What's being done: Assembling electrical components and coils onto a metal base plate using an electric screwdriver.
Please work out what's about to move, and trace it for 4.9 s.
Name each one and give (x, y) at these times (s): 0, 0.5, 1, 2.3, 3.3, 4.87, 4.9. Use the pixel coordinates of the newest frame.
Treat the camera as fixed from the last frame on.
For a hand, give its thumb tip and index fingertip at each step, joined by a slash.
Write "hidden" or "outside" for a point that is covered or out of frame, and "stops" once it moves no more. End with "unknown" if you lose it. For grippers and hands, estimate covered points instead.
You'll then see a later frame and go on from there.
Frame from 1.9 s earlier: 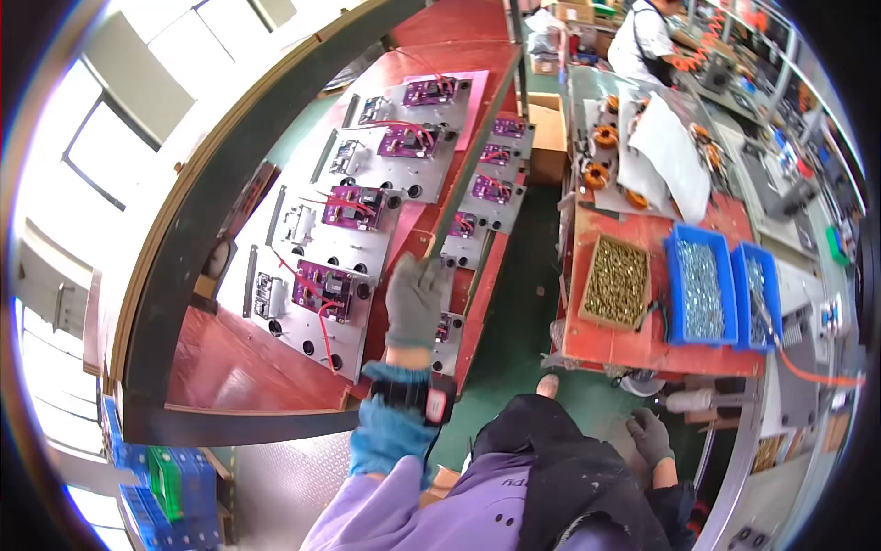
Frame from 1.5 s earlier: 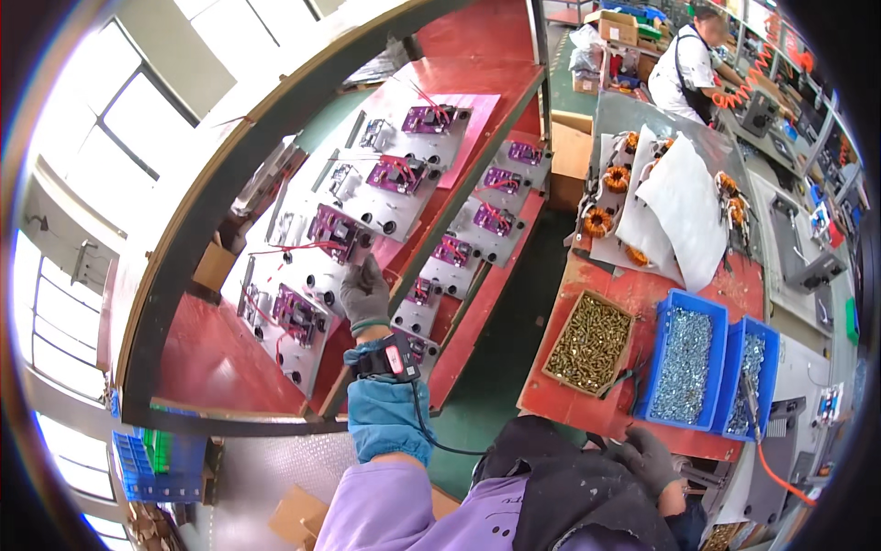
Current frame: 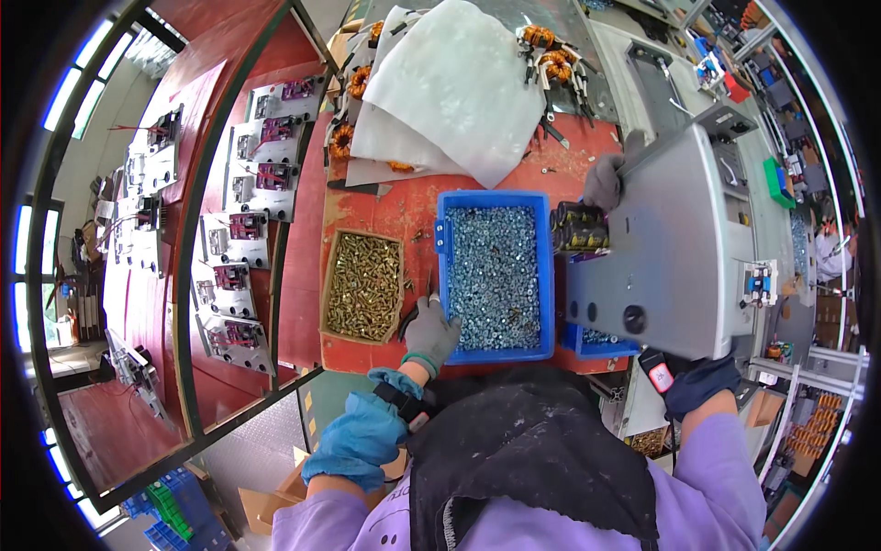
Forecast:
gray metal base plate with circuit board: (658, 251) (621, 303) (563, 337) stops
white foam sheets: (452, 94) (452, 94) (452, 94) (441, 87) hidden (338, 515) (338, 516)
left hand: (456, 322)/(433, 298) (454, 322)/(429, 298) (422, 297)/(403, 278) (426, 123)/(410, 130) unknown
right hand: (674, 166)/(653, 197) (610, 181)/(594, 221) (647, 250)/(640, 243) (631, 326)/(632, 316) (599, 330)/(608, 297) (581, 329)/(583, 292) (581, 332)/(582, 297)

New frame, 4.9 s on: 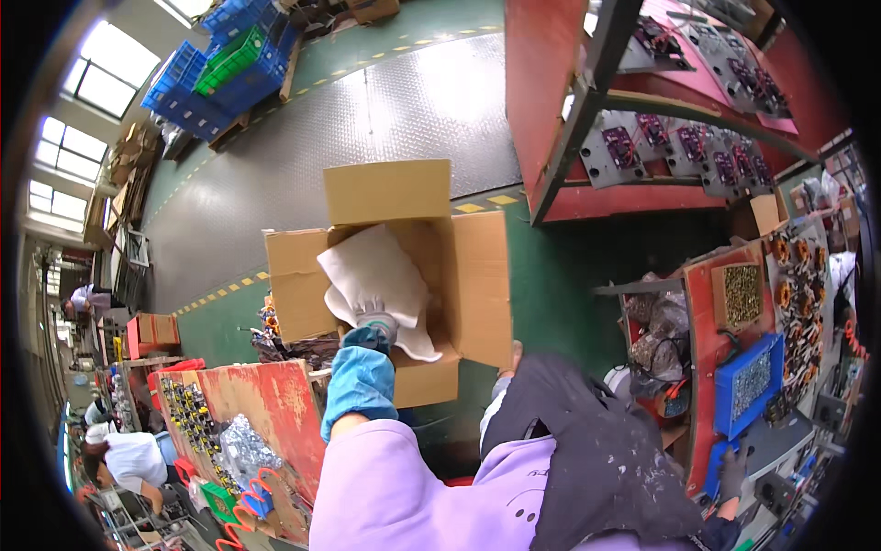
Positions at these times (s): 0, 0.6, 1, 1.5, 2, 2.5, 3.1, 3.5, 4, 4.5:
gray metal base plate with circuit board: (774, 444) (774, 444) (774, 444) (774, 444) (774, 444) (774, 444) (774, 444) (774, 444) (774, 444) (776, 418)
white foam sheets: (376, 282) (416, 292) (416, 292) (416, 292) (416, 292) (416, 292) (416, 292) (416, 292) hidden hidden
silver power screwdriver with orange hose: hidden (750, 467) (741, 452) (733, 474) (755, 492) (777, 477) (781, 472) (804, 449) (820, 425) (812, 448)
small brass screw: hidden hidden hidden hidden hidden (729, 298) (769, 328) (798, 355) (823, 382) (821, 402)
left hand: (395, 326)/(389, 311) (633, 344)/(640, 330) (721, 385)/(726, 375) (727, 289)/(730, 286) (734, 284)/(736, 279) (740, 277)/(736, 283) (728, 303)/(723, 297) (786, 318)/(784, 325) (830, 366)/(823, 377) (802, 436)/(813, 400)
right hand: (731, 451)/(741, 440) (712, 472)/(718, 462) (730, 453)/(740, 452) (733, 464)/(727, 467) (753, 491)/(748, 490) (783, 477)/(769, 472) (787, 475)/(770, 470) (795, 464)/(793, 446) (804, 442)/(807, 421) (797, 463)/(798, 446)

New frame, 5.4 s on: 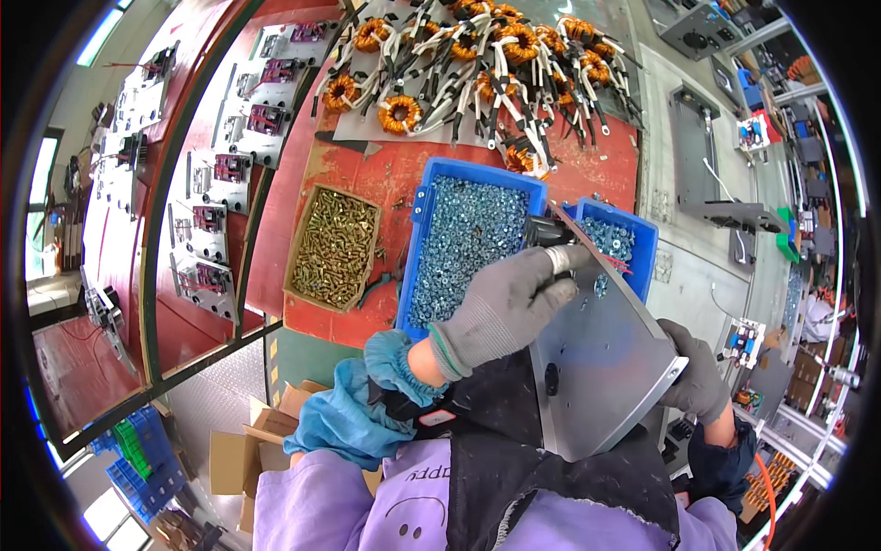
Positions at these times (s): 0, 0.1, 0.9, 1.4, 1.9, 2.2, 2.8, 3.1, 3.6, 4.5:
copper toroidal coil with white leads: (399, 114) (399, 114) (399, 114) (399, 114) (401, 115) (367, 130) (408, 218) (468, 268) (493, 277) (531, 306)
left hand: (560, 288)/(581, 259) (562, 292)/(588, 264) (475, 291)/(488, 284) (359, 228)/(363, 214) (402, 116)/(375, 127) (365, 131)/(349, 140) (408, 213)/(405, 216) (451, 267)/(448, 230) (487, 293)/(483, 255) (516, 316)/(509, 281)
right hand: (644, 393)/(656, 323) (649, 387)/(659, 316) (643, 378)/(652, 320) (640, 382)/(644, 315) (637, 387)/(645, 327) (629, 387)/(642, 323) (631, 380)/(641, 318) (642, 376)/(647, 319) (644, 368)/(647, 320) (660, 358)/(656, 315)

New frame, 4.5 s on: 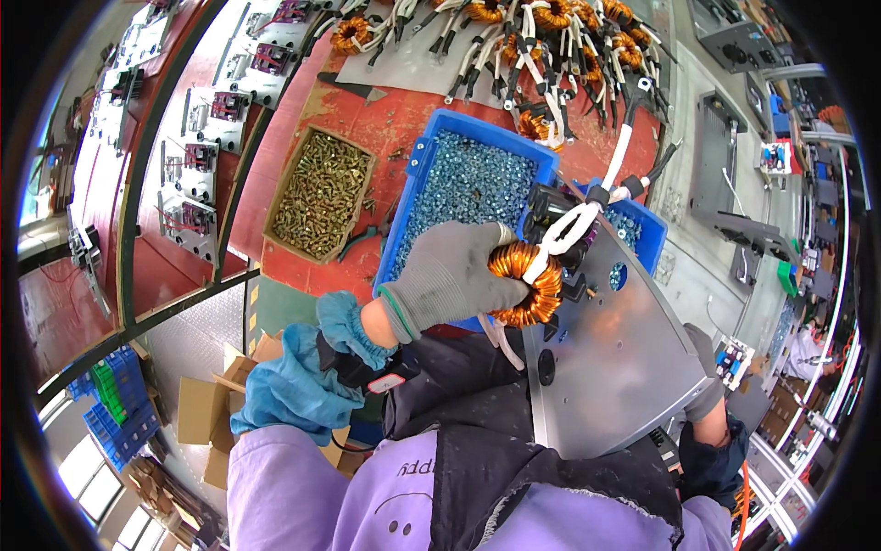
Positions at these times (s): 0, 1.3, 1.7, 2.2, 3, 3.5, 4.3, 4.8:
silver power screwdriver with orange hose: hidden (677, 324) hidden hidden (659, 323) (650, 328) stops
copper toroidal coil with white leads: (524, 284) (526, 283) (530, 288) (526, 292) (544, 282) stops
left hand: (507, 293)/(505, 252) (511, 288)/(504, 248) (515, 288)/(506, 246) (464, 228)/(462, 225) (574, 288)/(584, 267) (569, 293)/(573, 270) (571, 298)/(573, 262) (572, 285)/(568, 261)
right hand: (650, 362)/(654, 317) (664, 360)/(674, 297) (651, 357)/(665, 296) stops

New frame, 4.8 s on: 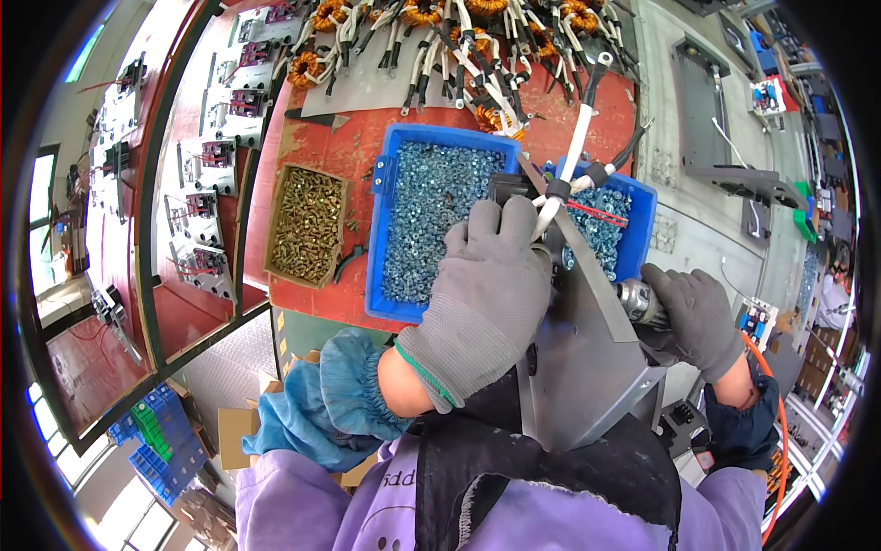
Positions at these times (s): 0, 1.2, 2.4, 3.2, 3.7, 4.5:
left hand: (533, 278)/(524, 254) (531, 284)/(528, 261) (535, 275)/(531, 251) (524, 274)/(530, 258) (427, 243)/(441, 201) (414, 253)/(422, 239)

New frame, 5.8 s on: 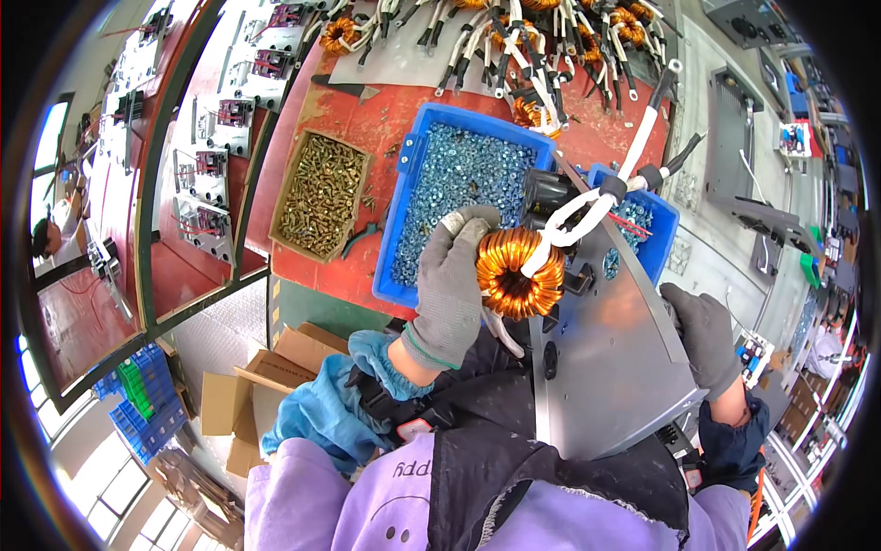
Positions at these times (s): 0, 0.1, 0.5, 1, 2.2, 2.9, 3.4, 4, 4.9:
copper toroidal coil with white leads: (520, 273) (521, 272) (527, 267) (525, 272) (515, 266) (513, 265) (514, 266) (519, 283) (537, 279)
left hand: (474, 225)/(491, 215) (477, 222)/(494, 212) (559, 299)/(577, 278) (564, 274)/(566, 248) (566, 272)/(566, 231) (554, 287)/(554, 253) (557, 285)/(558, 256) (573, 273)/(576, 243) (566, 290)/(542, 227)
right hand: (655, 352)/(664, 290) (650, 344)/(662, 283) (649, 341)/(662, 281) (645, 343)/(662, 281) (649, 349)/(667, 283) (666, 347)/(677, 285) (676, 345)/(680, 281) (667, 344)/(676, 285) (670, 340)/(679, 280)

